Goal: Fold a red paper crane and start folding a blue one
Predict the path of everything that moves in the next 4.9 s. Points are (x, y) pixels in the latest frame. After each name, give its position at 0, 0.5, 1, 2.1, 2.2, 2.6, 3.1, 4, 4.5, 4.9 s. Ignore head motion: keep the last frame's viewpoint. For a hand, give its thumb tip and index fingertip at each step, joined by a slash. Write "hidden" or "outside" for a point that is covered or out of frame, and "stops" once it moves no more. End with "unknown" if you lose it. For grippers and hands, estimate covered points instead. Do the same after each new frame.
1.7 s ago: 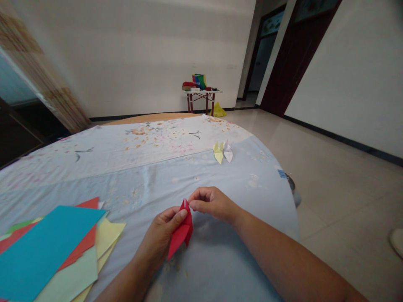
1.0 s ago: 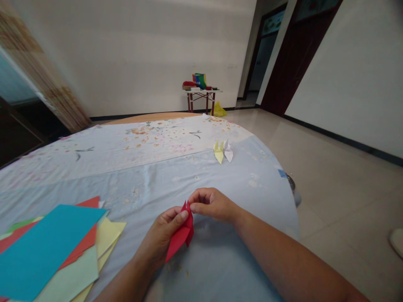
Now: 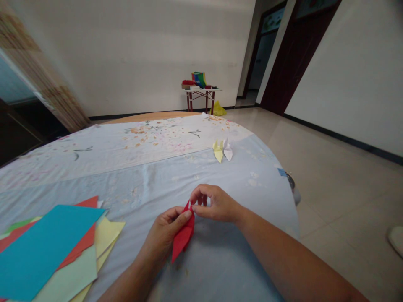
left hand: (193, 212)/(191, 218) (191, 210)/(192, 217) (190, 210)/(191, 210) (187, 210)/(190, 205) (186, 210)/(189, 207) (186, 210)/(189, 207) (184, 207)/(186, 208) (184, 208)/(186, 205) (185, 209)/(187, 206) (187, 210)/(188, 209)
right hand: (195, 210)/(192, 205) (194, 209)/(192, 208) (193, 210)/(190, 208) (192, 210)/(189, 208) (192, 210)/(189, 209) (191, 211)/(189, 211) (189, 209)/(188, 210) (188, 204)/(190, 209) (188, 207)/(189, 210) (187, 212)/(190, 210)

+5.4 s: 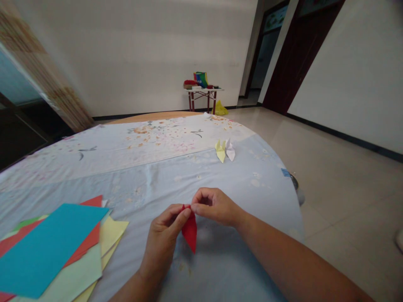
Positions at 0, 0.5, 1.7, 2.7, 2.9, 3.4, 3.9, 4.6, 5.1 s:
red paper crane: (189, 228) (186, 231) (184, 218) (189, 206) (189, 205) (187, 203) (185, 200) (192, 206) (196, 206)
left hand: (190, 211)/(192, 210) (187, 208)/(189, 209) (188, 205)/(192, 201) (193, 210)/(193, 206) (190, 207)/(192, 205) (189, 206)/(188, 217) (185, 204)/(187, 213) (194, 209)/(197, 219) (196, 213)/(197, 227)
right hand: (192, 210)/(194, 209) (193, 204)/(192, 208) (193, 198)/(195, 204) (191, 200)/(192, 199) (190, 202)/(194, 205) (193, 195)/(191, 198) (196, 188)/(192, 198) (195, 194)/(200, 205) (197, 191)/(205, 199)

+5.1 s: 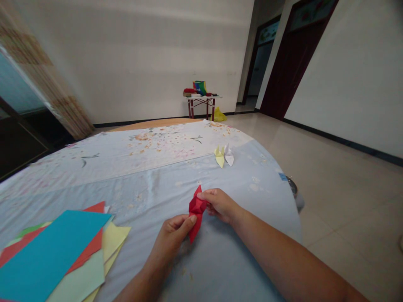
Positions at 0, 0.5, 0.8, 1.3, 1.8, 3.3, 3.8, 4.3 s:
red paper crane: (197, 210) (198, 210) (198, 210) (189, 203) (187, 202) (234, 160) (238, 153) (237, 154)
left hand: (197, 217)/(198, 231) (199, 219)/(200, 229) (200, 220)/(201, 230) (192, 212)/(197, 215) (192, 211)/(195, 208) (188, 213)/(192, 214) unknown
right hand: (198, 195)/(206, 203) (197, 194)/(203, 204) (198, 193)/(203, 203) (201, 188)/(199, 195) (195, 199)/(197, 200) (240, 157)/(237, 158) (240, 147)/(240, 146) (245, 144)/(246, 140)

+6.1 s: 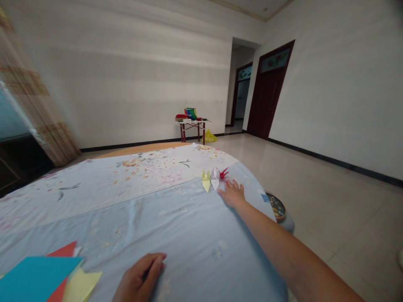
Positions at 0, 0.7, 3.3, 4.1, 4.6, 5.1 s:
blue paper sheet: (35, 279) (35, 279) (60, 273) (179, 235) (185, 243) (187, 245)
left hand: (164, 261)/(167, 257) (164, 260)/(169, 259) outside (158, 270)/(165, 254) (164, 257)/(157, 269) (165, 260)/(165, 241)
right hand: (219, 190)/(225, 183) (216, 188)/(222, 184) (204, 204)/(200, 204) (193, 238)/(188, 238) (203, 243)/(201, 239) (199, 232)/(197, 215)

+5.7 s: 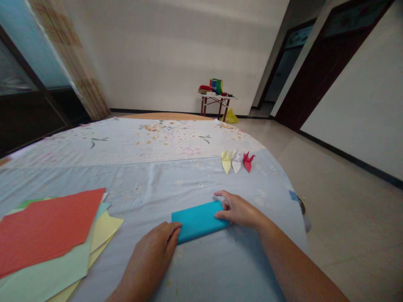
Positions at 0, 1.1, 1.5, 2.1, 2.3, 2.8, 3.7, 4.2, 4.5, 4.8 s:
blue paper sheet: (199, 221) (198, 220) (198, 220) (199, 220) (199, 220) (194, 219) (190, 216) stops
left hand: (179, 231)/(183, 228) (182, 236)/(183, 226) (182, 237)/(182, 227) (182, 236)/(182, 227) (182, 236)/(182, 228) (182, 236)/(181, 233) (181, 235)/(181, 222) (190, 260)/(184, 230) (177, 253)/(166, 244) (172, 229)/(173, 214)
right hand: (216, 217)/(213, 197) (215, 213)/(213, 195) (214, 213)/(213, 196) (215, 214)/(216, 194) (216, 205)/(216, 185) (193, 226)/(191, 205) (194, 234)/(189, 224) (193, 231)/(185, 222) stops

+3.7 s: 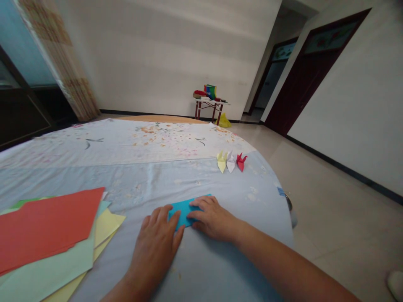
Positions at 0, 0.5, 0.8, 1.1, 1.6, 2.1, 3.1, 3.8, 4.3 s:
left hand: (182, 227)/(182, 217) (190, 250)/(184, 224) (179, 244)/(167, 238) (173, 222)/(173, 210) (172, 224)/(172, 215) (172, 223)/(173, 215) (181, 229)/(187, 222) (181, 224)/(182, 220) (179, 231)/(181, 218)
right hand: (193, 227)/(188, 218) (192, 225)/(185, 217) (192, 225)/(185, 217) (192, 224)/(184, 218) (184, 252)/(179, 217) (212, 219)/(205, 210) (197, 203)/(192, 201) (196, 210)/(202, 216) (192, 209)/(199, 212)

